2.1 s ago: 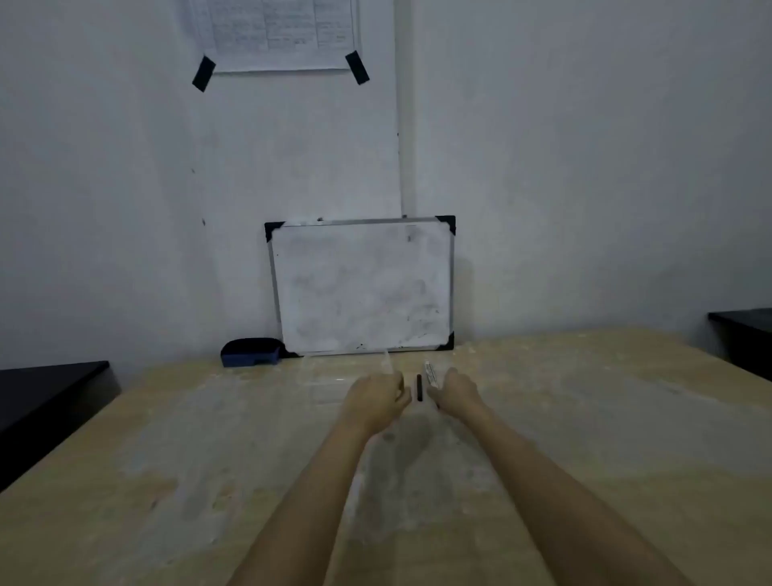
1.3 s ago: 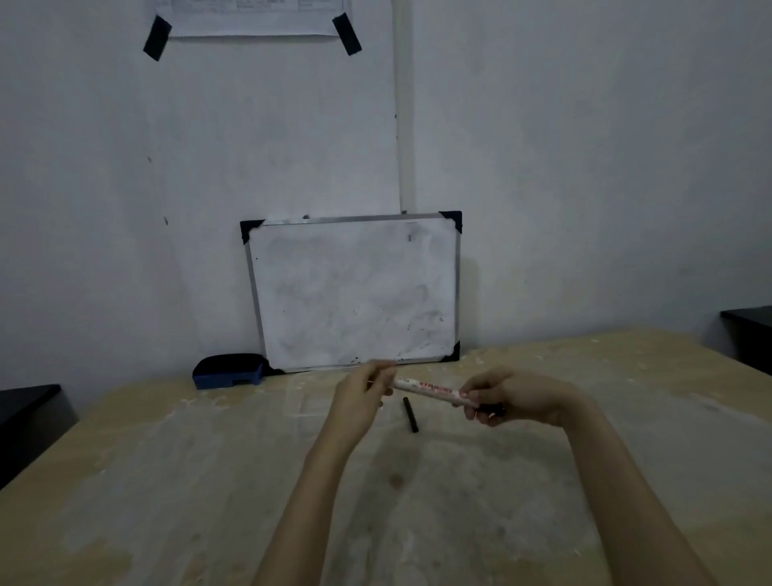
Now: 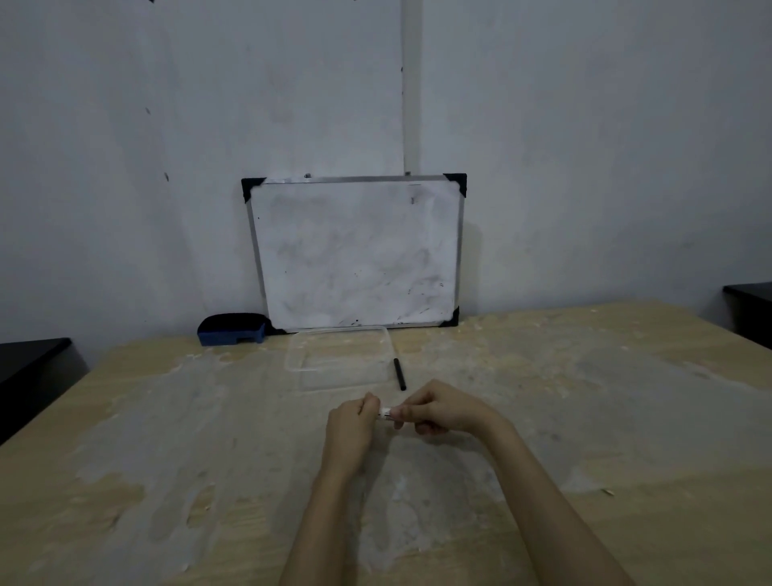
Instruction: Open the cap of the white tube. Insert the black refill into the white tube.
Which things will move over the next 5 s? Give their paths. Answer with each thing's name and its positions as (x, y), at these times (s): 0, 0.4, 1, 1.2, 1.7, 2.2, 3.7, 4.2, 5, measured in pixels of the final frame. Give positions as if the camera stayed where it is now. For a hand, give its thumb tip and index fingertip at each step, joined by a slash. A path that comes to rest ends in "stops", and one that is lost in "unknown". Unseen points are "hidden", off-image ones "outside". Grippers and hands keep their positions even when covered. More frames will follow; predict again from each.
white marker tube: (396, 414) (393, 412) (393, 411) (399, 411) (405, 407) (397, 404) (461, 360) (471, 377) (453, 392)
left hand: (373, 395)/(371, 425) (360, 399)/(365, 427) (374, 380)/(380, 420) (387, 386)/(387, 425) (369, 384)/(374, 420) (378, 379)/(387, 415) (414, 369)/(417, 367) (419, 371)/(426, 367) (385, 382)/(411, 380)
right hand: (388, 408)/(392, 428) (386, 418)/(412, 420) (386, 409)/(419, 426) (392, 409)/(424, 428) (396, 417)/(421, 421) (390, 401)/(412, 427) (465, 372)/(452, 370) (470, 382)/(462, 374) (455, 401)/(450, 388)

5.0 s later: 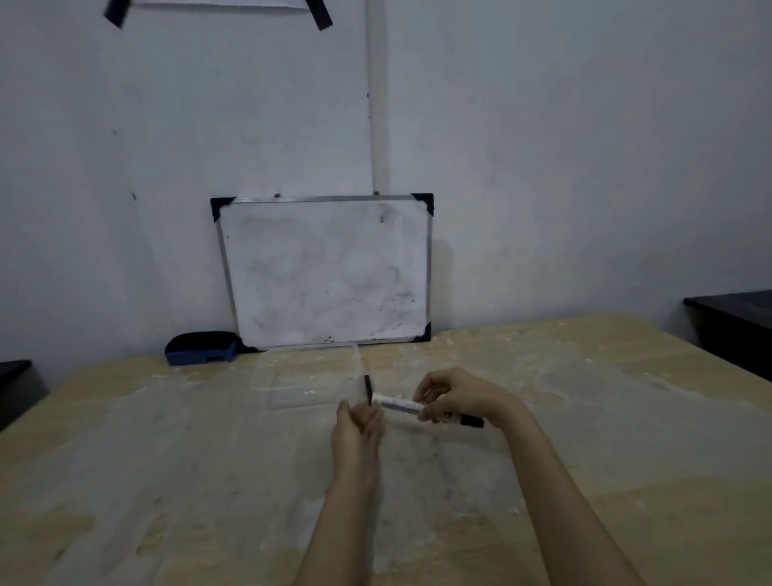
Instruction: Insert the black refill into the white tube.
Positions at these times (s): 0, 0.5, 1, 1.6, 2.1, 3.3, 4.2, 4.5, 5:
white marker tube: (416, 408) (378, 415) (386, 392) (395, 377) (392, 366) (411, 381) (420, 381) (413, 382) (421, 378)
black refill stick: hidden hidden (329, 432) (338, 430) (337, 424) (333, 404) (301, 356) (305, 364) (309, 391)
left hand: (350, 400)/(377, 397) (360, 415)/(367, 403) (347, 405)/(350, 402) (360, 404)/(372, 405) (358, 401)/(372, 397) (328, 406)/(328, 405) (291, 360)/(286, 361) (294, 362)/(285, 376) (326, 343)/(319, 345)
right hand: (418, 418)/(414, 405) (397, 401)/(385, 370) (402, 368)/(425, 360) (407, 348)/(427, 333) (408, 338)/(422, 310) (434, 367)/(450, 362) (443, 372)/(458, 370) (438, 377)/(454, 380) (447, 374)/(462, 378)

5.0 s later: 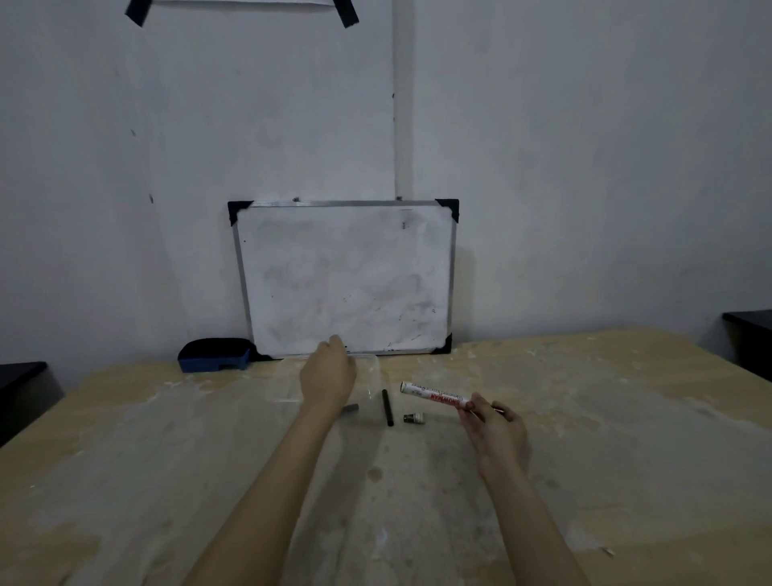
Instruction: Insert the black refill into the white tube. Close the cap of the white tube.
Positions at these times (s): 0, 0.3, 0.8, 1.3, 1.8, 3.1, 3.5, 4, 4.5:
white marker tube: (444, 398) (450, 404) (451, 408) (449, 407) (436, 417) (406, 392) (387, 375) (358, 405) (373, 402)
black refill stick: (387, 407) (385, 400) (392, 401) (364, 434) (363, 439) (372, 373) hidden hidden hidden
left hand: (344, 356)/(336, 358) (388, 417)/(382, 415) (377, 412)/(377, 413) (343, 443)/(347, 441) (341, 447)/(345, 443) (379, 375)/(377, 369) (403, 367)/(401, 367) (366, 408)/(373, 407) (377, 411)/(384, 407)
right hand: (473, 395)/(489, 399) (479, 401)/(497, 405) (479, 404)/(498, 406) (476, 399)/(500, 403) (465, 404)/(487, 402) (432, 401)/(422, 410) (415, 404)/(391, 400) (440, 423)/(446, 410) (413, 400)/(420, 392)

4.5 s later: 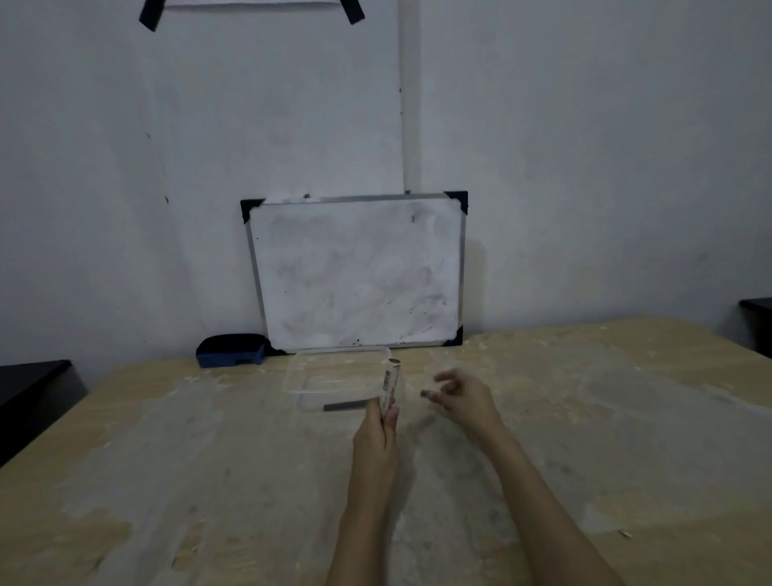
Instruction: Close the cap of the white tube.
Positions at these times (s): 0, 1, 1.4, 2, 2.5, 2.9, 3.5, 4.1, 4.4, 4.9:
white marker tube: (388, 391) (410, 398) (398, 393) (400, 397) (419, 408) (419, 413) (422, 408) (421, 415) (416, 407) (418, 398)
small white end cap: (429, 395) (414, 348) (396, 353) (399, 356) (428, 364) (428, 366) (428, 369) (428, 373) (420, 372) (421, 369)
left hand: (393, 400)/(399, 397) (422, 409)/(428, 418) (409, 403)/(425, 413) (406, 407)/(423, 415) (424, 407)/(434, 416) (427, 410)/(439, 424) (427, 411)/(438, 420) (425, 412)/(438, 420) (423, 408)/(434, 433) (425, 408)/(429, 405)
right hand: (427, 391)/(433, 383) (408, 339)/(410, 334) (381, 385)/(388, 350) (400, 353)/(396, 357) (419, 353)/(423, 374) (422, 362)/(428, 378) (420, 358)/(420, 386) (421, 366)/(424, 385) (416, 357)/(413, 382) (410, 405)/(405, 415)

